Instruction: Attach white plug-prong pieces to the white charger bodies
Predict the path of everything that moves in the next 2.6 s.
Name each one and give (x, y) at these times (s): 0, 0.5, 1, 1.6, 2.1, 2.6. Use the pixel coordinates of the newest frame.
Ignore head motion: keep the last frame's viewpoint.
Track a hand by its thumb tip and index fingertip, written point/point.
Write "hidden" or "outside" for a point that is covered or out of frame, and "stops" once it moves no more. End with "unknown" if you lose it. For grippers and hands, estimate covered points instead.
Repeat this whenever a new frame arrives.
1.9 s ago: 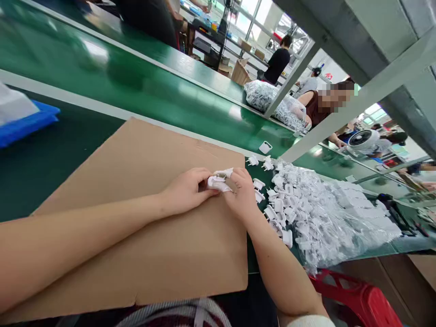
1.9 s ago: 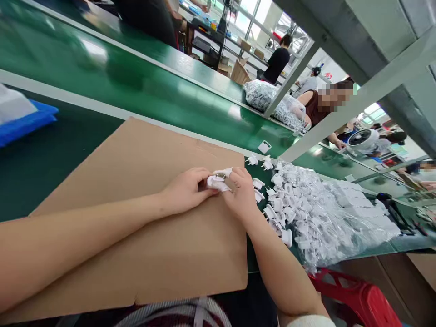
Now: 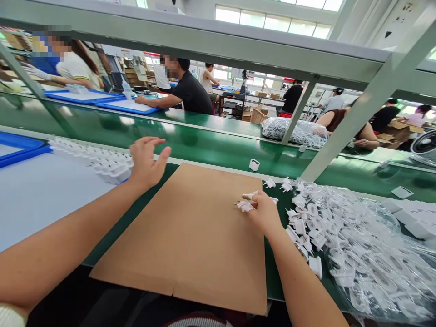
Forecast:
white charger body: (254, 164) (247, 164) (244, 184) (230, 202) stops
white plug-prong pieces: (246, 203) (250, 198) (256, 193) (240, 201) stops
left hand: (168, 150)/(165, 142) (250, 169)/(243, 159) (242, 191)/(242, 180) (235, 211)/(235, 206) (235, 210)/(234, 207) (236, 210)/(234, 209)
right hand: (246, 206)/(242, 205) (245, 201)/(247, 197) (254, 196)/(252, 190) (242, 209)/(234, 201) (241, 208)/(237, 207) (240, 210)/(236, 206)

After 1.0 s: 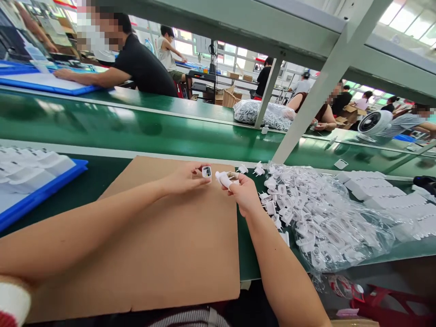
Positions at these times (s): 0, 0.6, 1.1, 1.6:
white charger body: (206, 172) (195, 194) stops
white plug-prong pieces: (225, 180) (210, 191) stops
left hand: (212, 179)/(212, 167) (205, 202)/(206, 196) (204, 201)/(205, 197) (205, 200)/(204, 200)
right hand: (224, 183)/(222, 177) (213, 198)/(203, 192) (211, 198)/(206, 197) (211, 200)/(206, 197)

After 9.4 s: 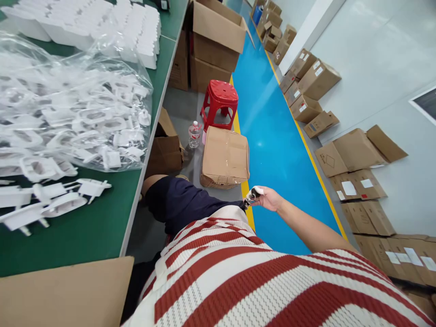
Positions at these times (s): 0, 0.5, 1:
bunch of keys with black fob: (251, 196) (231, 182) (161, 186)
right hand: (251, 186)/(251, 191) (233, 176)/(227, 176) (164, 169)/(154, 175)

